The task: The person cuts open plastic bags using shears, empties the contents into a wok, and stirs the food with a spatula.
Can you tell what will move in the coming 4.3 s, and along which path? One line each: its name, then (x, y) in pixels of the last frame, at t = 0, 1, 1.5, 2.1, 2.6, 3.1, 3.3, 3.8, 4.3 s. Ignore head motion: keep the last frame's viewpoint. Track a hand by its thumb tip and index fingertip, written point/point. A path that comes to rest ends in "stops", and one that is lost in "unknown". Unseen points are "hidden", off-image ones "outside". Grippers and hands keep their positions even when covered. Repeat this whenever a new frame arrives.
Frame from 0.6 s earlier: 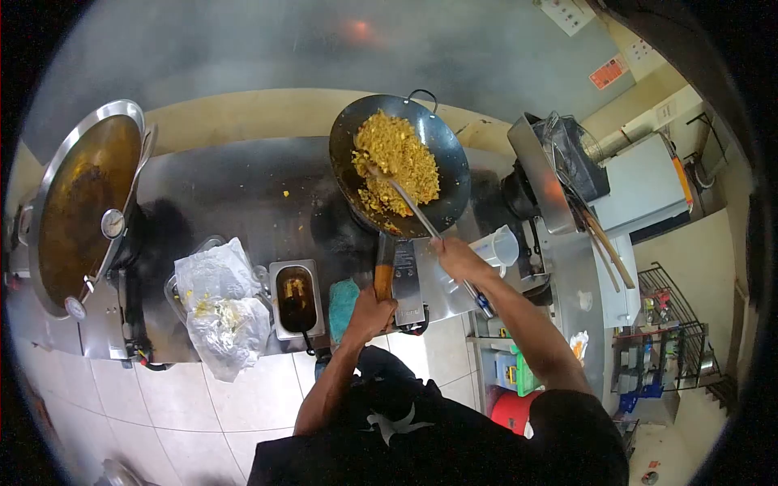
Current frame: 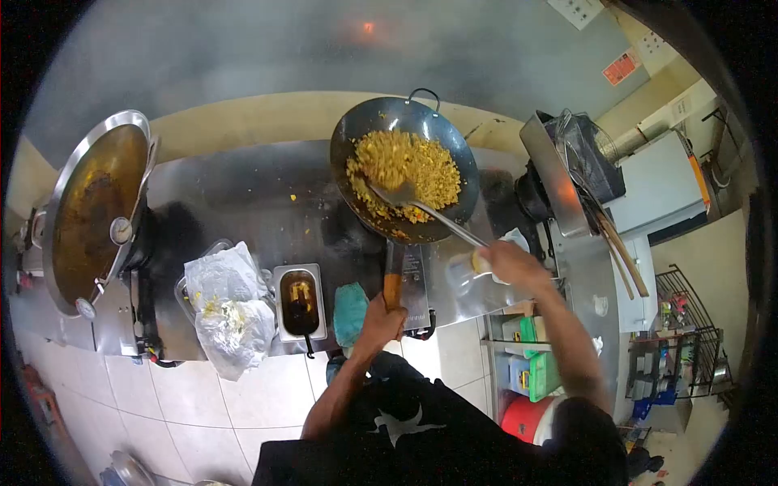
long metal spatula: (456, 228) (478, 193) (444, 254) (466, 191) (446, 222) (468, 200) (513, 174) (477, 200) (434, 231)
right hand: (475, 246)/(483, 252) (490, 207)/(501, 207) (466, 278)/(472, 277) (477, 229)/(480, 230) (465, 251)/(469, 258) (482, 218)/(491, 222) (524, 188)/(531, 182) (504, 230)/(512, 226) (452, 251)/(456, 256)

